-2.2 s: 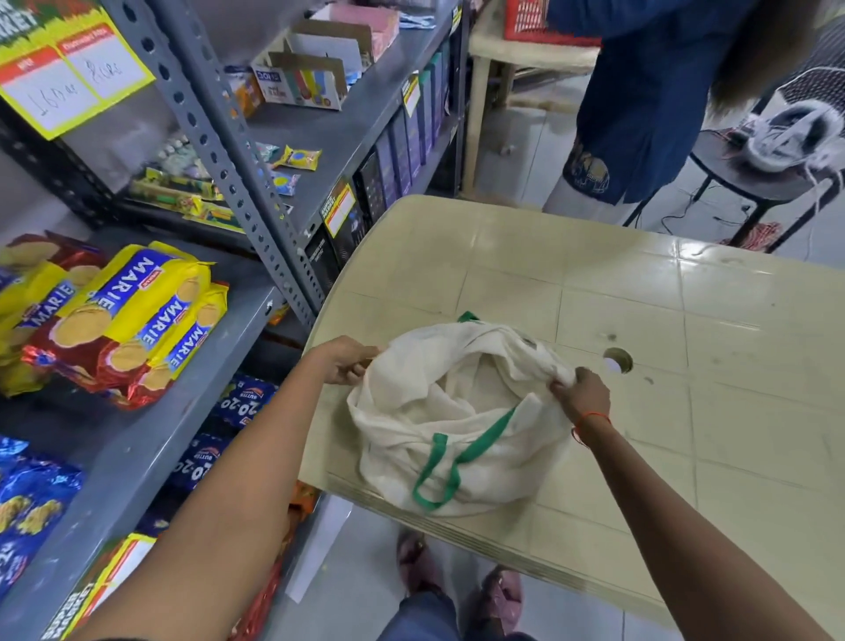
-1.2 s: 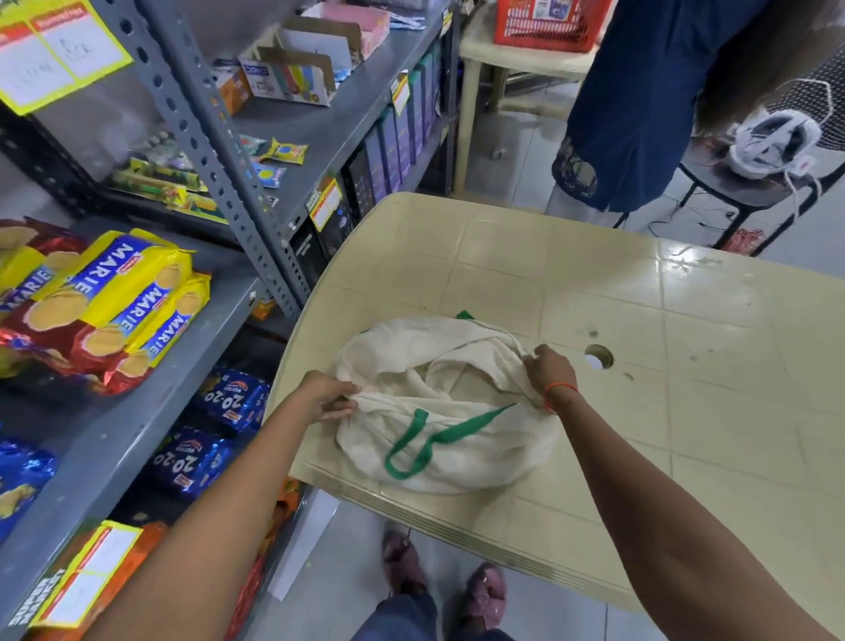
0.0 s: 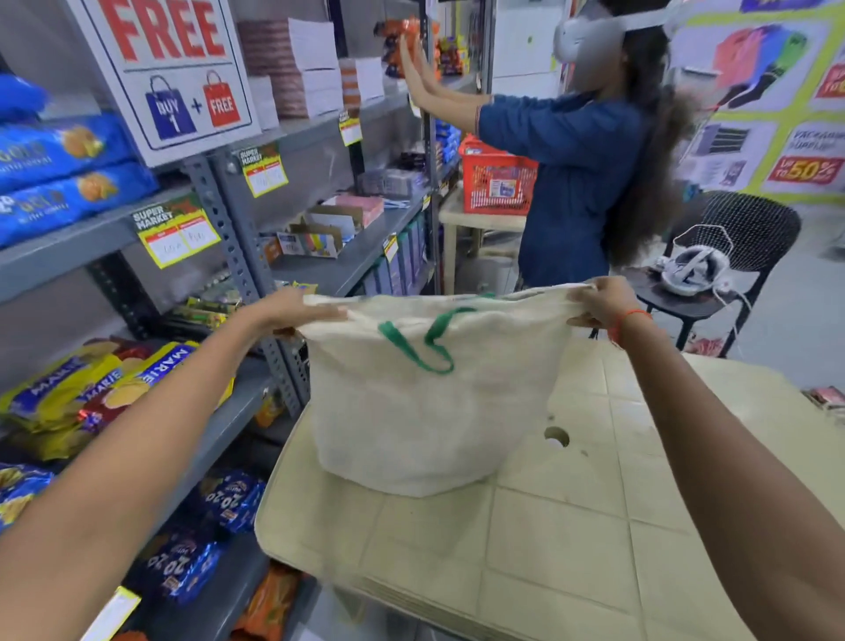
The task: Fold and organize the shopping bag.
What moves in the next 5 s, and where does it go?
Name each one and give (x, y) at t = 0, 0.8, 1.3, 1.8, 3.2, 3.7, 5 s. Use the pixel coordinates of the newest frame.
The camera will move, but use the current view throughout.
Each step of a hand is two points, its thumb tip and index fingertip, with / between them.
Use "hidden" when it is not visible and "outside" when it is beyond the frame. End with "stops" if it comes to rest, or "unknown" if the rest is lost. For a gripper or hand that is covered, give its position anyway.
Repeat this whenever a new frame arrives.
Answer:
cream cloth shopping bag with green handles: (433, 390) (408, 361) (433, 294) (433, 441) (454, 390) (452, 390) (443, 442)
left hand: (341, 312)/(322, 316) (293, 258)/(302, 261) (286, 287)/(311, 283) (330, 467)/(331, 465) (368, 337)/(366, 346) (383, 414)/(389, 406) (387, 486)/(401, 435)
right hand: (572, 298)/(570, 302) (569, 276)/(566, 268) (598, 279)/(587, 273) (526, 523)/(539, 522) (546, 361)/(553, 372) (503, 442)/(507, 441) (489, 480)/(505, 442)

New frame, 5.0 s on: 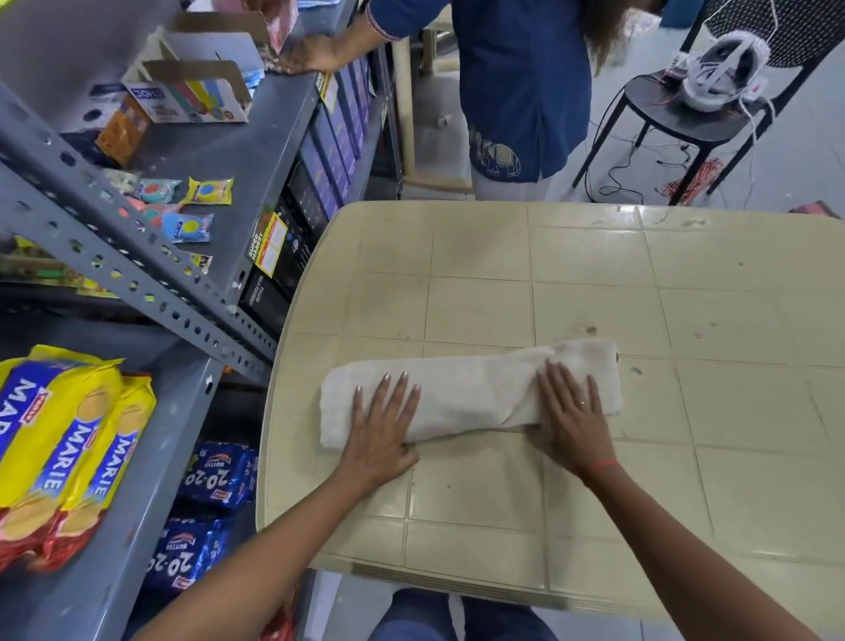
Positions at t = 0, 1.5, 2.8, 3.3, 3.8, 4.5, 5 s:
cream cloth shopping bag with green handles: (470, 393) (473, 392) (471, 391) (471, 382) (473, 396) (457, 390) (450, 366)
left hand: (411, 461)/(414, 393) (377, 369)/(369, 370) (457, 440)/(432, 373) (378, 429)/(403, 400) (437, 393)/(423, 360) (468, 328)/(475, 334) (437, 404)/(435, 401)
right hand: (534, 431)/(546, 379) (607, 337)/(602, 334) (473, 407)/(485, 351) (512, 412)/(499, 390) (502, 427)/(511, 428) (481, 340)/(481, 334) (462, 421)/(475, 452)

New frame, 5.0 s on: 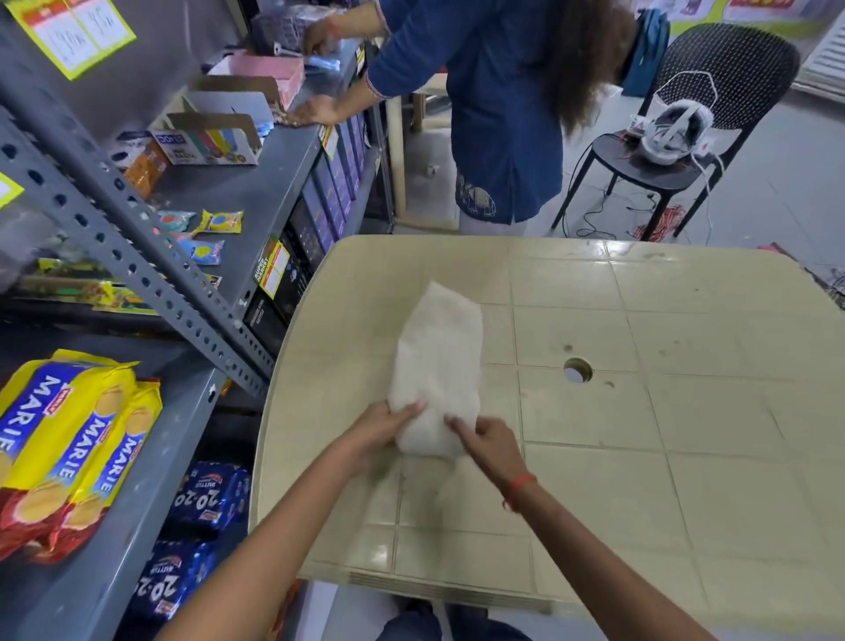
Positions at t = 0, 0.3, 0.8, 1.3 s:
cream cloth shopping bag with green handles: (437, 373) (432, 421) (440, 417) (349, 442)
left hand: (425, 407)/(424, 408) (415, 426)/(403, 432) (433, 432)/(429, 398) (335, 467)/(335, 431)
right hand: (448, 422)/(461, 450) (450, 437)/(467, 445) (443, 426)/(460, 393) (348, 466)/(363, 425)

